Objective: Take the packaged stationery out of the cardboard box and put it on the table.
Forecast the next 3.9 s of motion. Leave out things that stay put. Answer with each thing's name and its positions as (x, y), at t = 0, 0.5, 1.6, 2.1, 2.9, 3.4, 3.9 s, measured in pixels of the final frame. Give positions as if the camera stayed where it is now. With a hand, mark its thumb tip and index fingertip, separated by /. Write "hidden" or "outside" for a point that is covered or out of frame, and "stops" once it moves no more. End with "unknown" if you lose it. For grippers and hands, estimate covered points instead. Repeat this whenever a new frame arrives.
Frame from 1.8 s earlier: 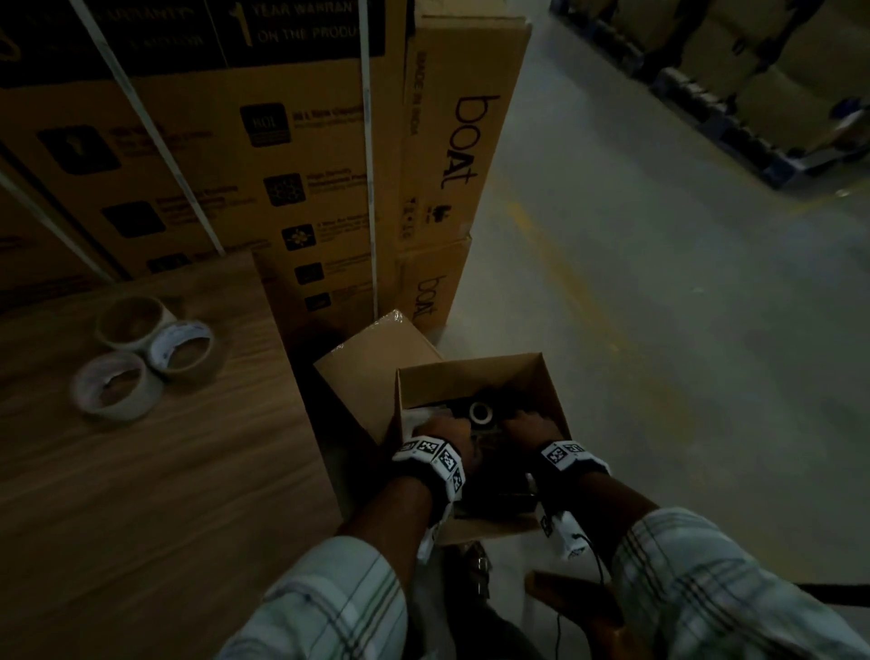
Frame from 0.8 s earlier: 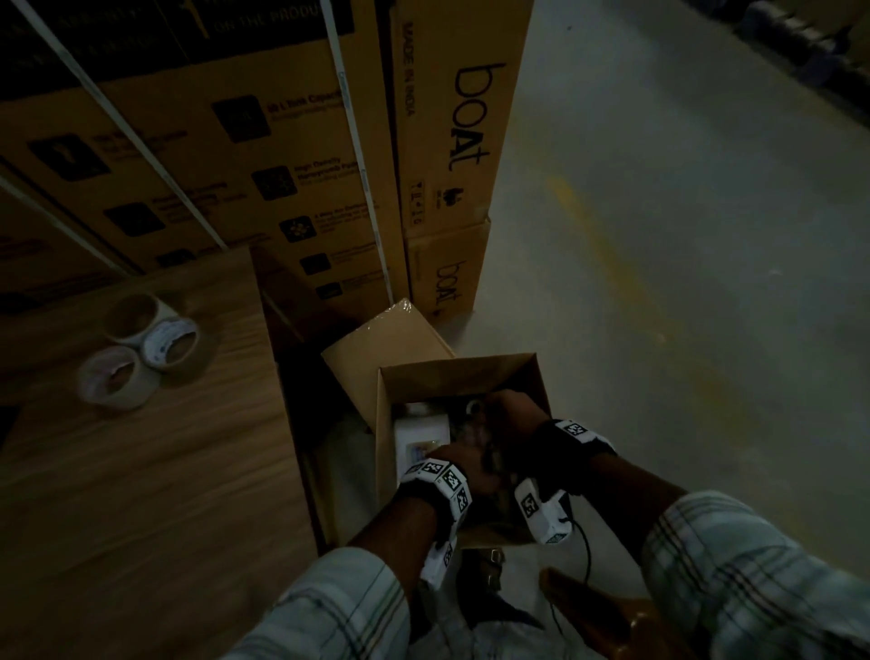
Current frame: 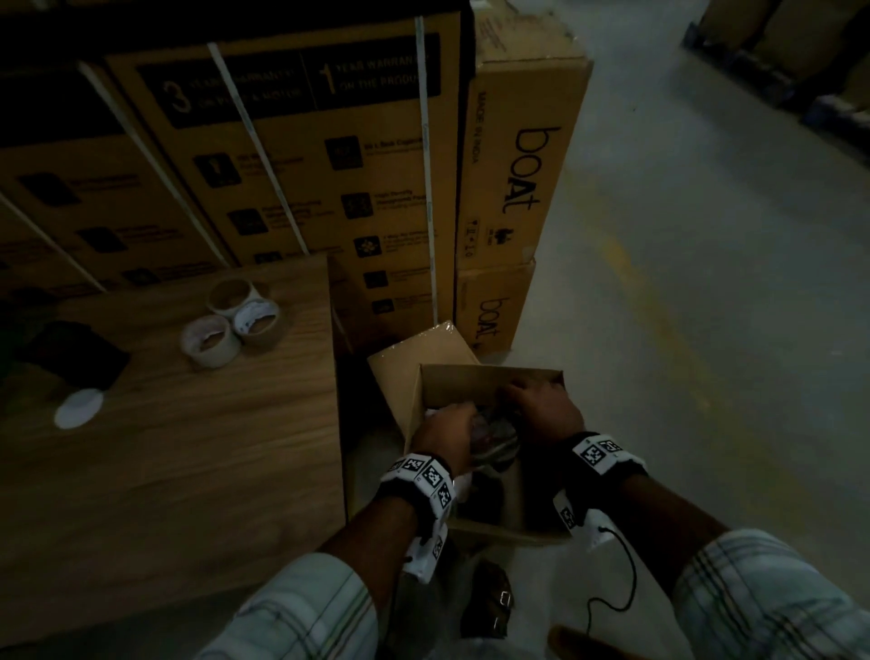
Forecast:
large silvery stationery packet: (492, 438) (402, 413) outside outside outside outside outside
left hand: (475, 420)/(470, 423) (341, 400)/(357, 392) outside outside outside outside (49, 625)/(79, 618)
right hand: (506, 416)/(500, 393) (415, 382)/(406, 376) outside outside outside outside (108, 652)/(127, 609)

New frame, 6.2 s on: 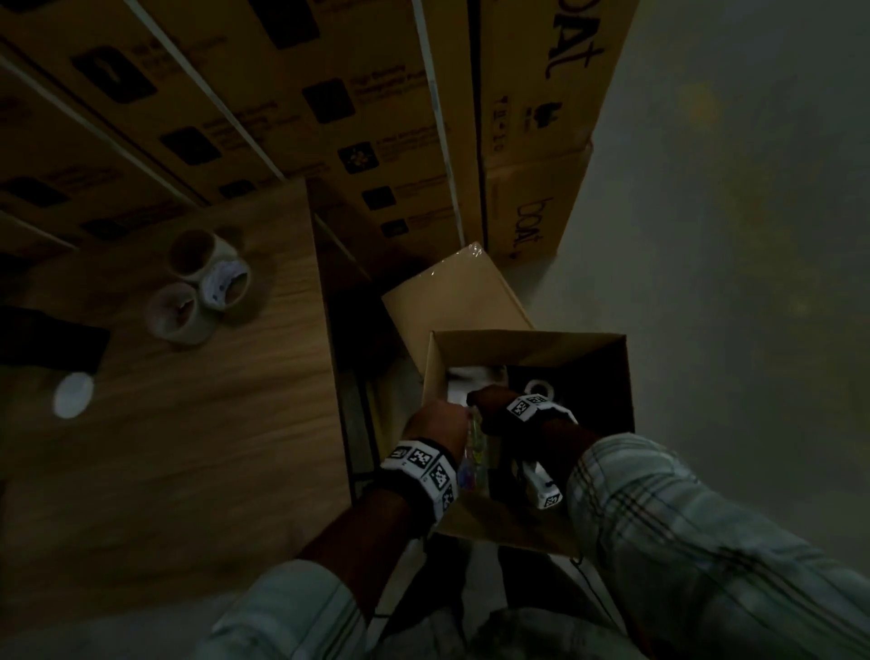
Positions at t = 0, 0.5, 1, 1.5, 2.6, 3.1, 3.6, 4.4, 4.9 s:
narrow colourful stationery packet: (474, 449) (473, 452) (466, 453) (474, 437) (338, 396) (61, 620) outside outside outside
left hand: (452, 422)/(448, 421) (451, 418)/(454, 421) (459, 425)/(457, 419) (455, 421)/(461, 406) (325, 405)/(312, 404) (50, 611)/(57, 613) outside outside outside
right hand: (489, 414)/(480, 393) (463, 430)/(472, 413) (452, 418)/(450, 413) (466, 394)/(469, 383) (351, 339)/(359, 338) (83, 548)/(114, 524) outside outside outside

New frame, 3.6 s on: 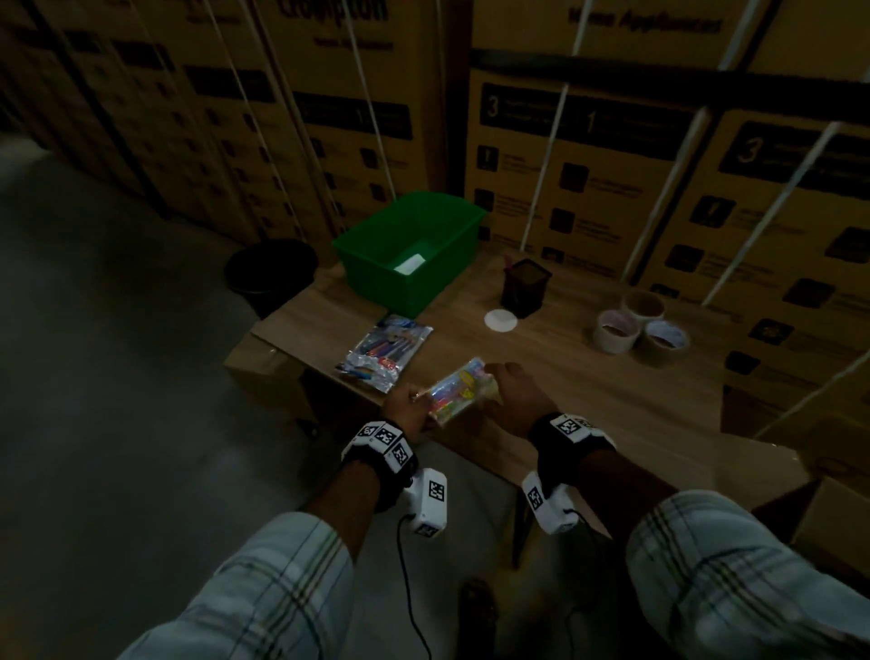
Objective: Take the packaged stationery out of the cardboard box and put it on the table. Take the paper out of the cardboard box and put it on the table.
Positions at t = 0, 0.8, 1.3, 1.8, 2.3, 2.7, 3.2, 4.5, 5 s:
large silvery stationery packet: (386, 352) (386, 352) (391, 350) (376, 347) (367, 346) stops
narrow colourful stationery packet: (458, 392) (431, 335) (435, 348) (420, 369) (414, 371) (412, 360) (408, 367) stops
left hand: (428, 401)/(429, 402) (423, 329)/(428, 328) (401, 368)/(412, 348) (387, 375)/(402, 357) (379, 372)/(393, 351) (389, 376)/(406, 360) (516, 465)/(520, 462) outside/(865, 574) (811, 569)/(805, 560)
right hand: (483, 405)/(489, 367) (425, 345)/(425, 326) (422, 357)/(420, 347) (387, 412)/(404, 395) (384, 415)/(399, 387) (413, 402)/(423, 379) (551, 502)/(561, 493) outside (847, 579)/(866, 604)

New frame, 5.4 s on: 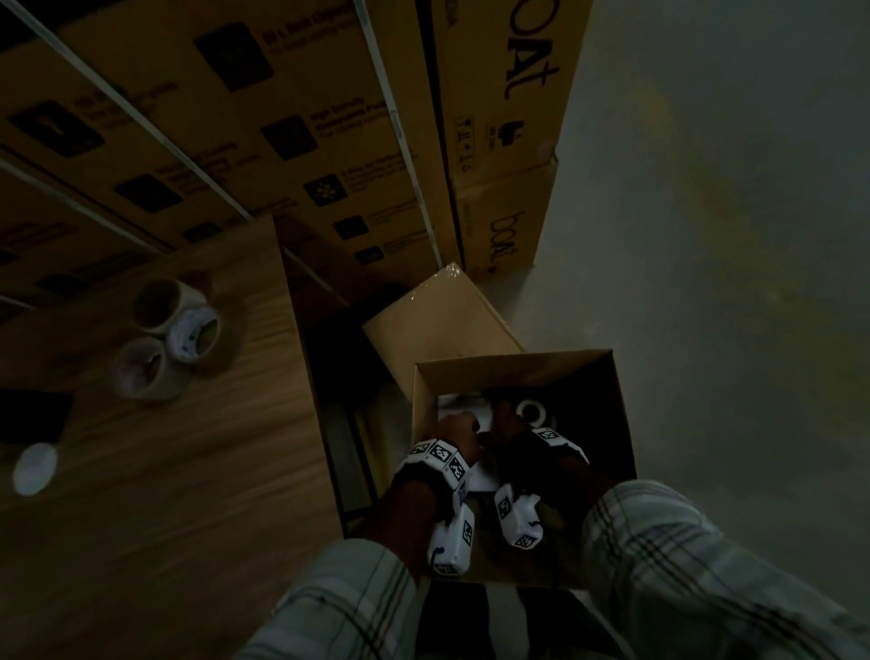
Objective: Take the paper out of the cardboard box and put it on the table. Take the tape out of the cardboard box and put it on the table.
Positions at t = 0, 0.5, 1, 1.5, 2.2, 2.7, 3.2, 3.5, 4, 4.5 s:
white printed paper: (469, 438) (470, 446) (522, 431) (514, 385) (345, 474) (187, 535) (37, 585) (49, 592) (68, 594) (60, 585)
left hand: (473, 429)/(470, 422) (473, 421)/(476, 414) (473, 416)/(451, 400) (491, 428)/(481, 400) (292, 560)/(290, 509) (103, 655)/(102, 608) outside outside outside outside/(26, 623)
right hand: (472, 434)/(503, 398) (479, 437)/(483, 428) (530, 420)/(542, 393) (531, 428)/(538, 366) (374, 647)/(349, 509) (209, 635)/(172, 541) outside outside/(9, 628) outside/(27, 638) (68, 645)/(85, 632)

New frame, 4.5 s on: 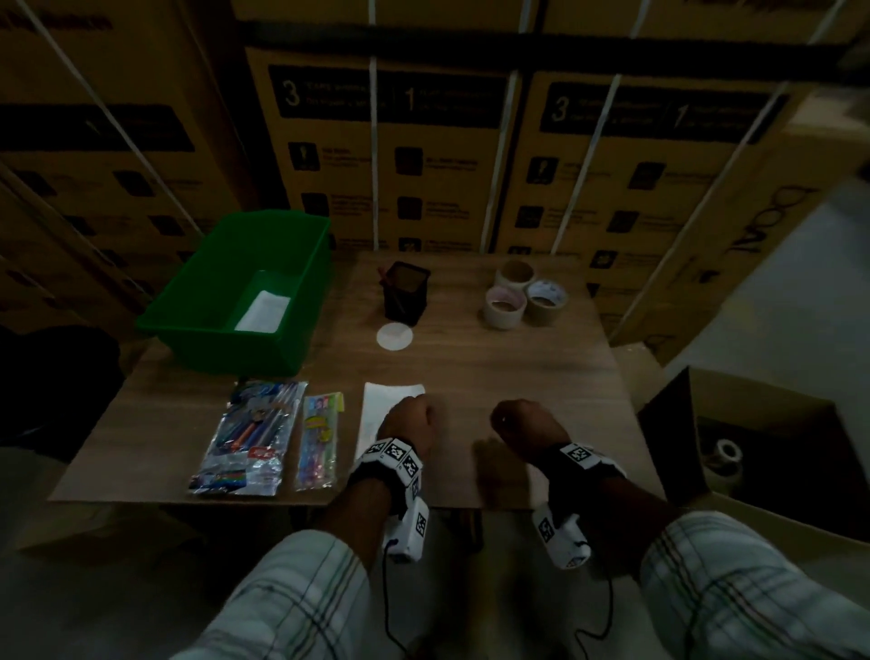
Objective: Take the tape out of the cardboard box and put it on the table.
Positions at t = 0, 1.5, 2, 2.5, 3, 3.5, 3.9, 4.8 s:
small white tape roll with red print: (727, 453) (727, 453) (721, 447) (716, 440) (710, 434) (696, 438) (693, 436) (736, 409)
left hand: (431, 406)/(432, 411) (731, 421)/(714, 424) (702, 438)/(686, 439) (713, 439)/(701, 437) (742, 430)/(712, 418) (725, 441)/(697, 423) (719, 440)/(695, 422) (785, 431)/(747, 406)
right hand: (496, 423)/(492, 425) (776, 432)/(768, 432) unknown

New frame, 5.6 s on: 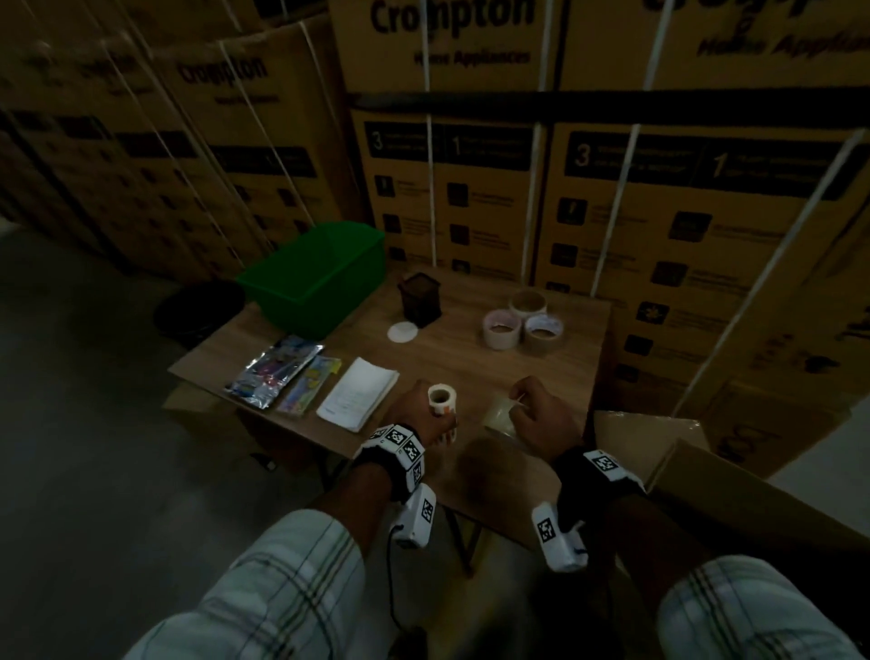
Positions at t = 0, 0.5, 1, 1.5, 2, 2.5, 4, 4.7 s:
small white tape roll with red print: (440, 399) (410, 378) stops
wide yellowish clear tape roll: (504, 416) (452, 395) (461, 402) (458, 407) (451, 406) stops
pale clear tape roll: hidden hidden hidden hidden hidden hidden (680, 532) (697, 508)
left hand: (462, 420)/(441, 402) (413, 387)/(404, 370) (409, 392)/(410, 361) (412, 396)/(415, 360) (433, 376)/(442, 369) (604, 450)/(611, 454) (709, 539)/(685, 529) (706, 523)/(699, 518)
right hand: (516, 411)/(513, 399) (442, 402)/(443, 384) (430, 411)/(438, 389) (428, 418)/(434, 396) (477, 420)/(483, 408) (652, 499)/(650, 494) (705, 538)/(699, 525) (751, 521)/(748, 525)

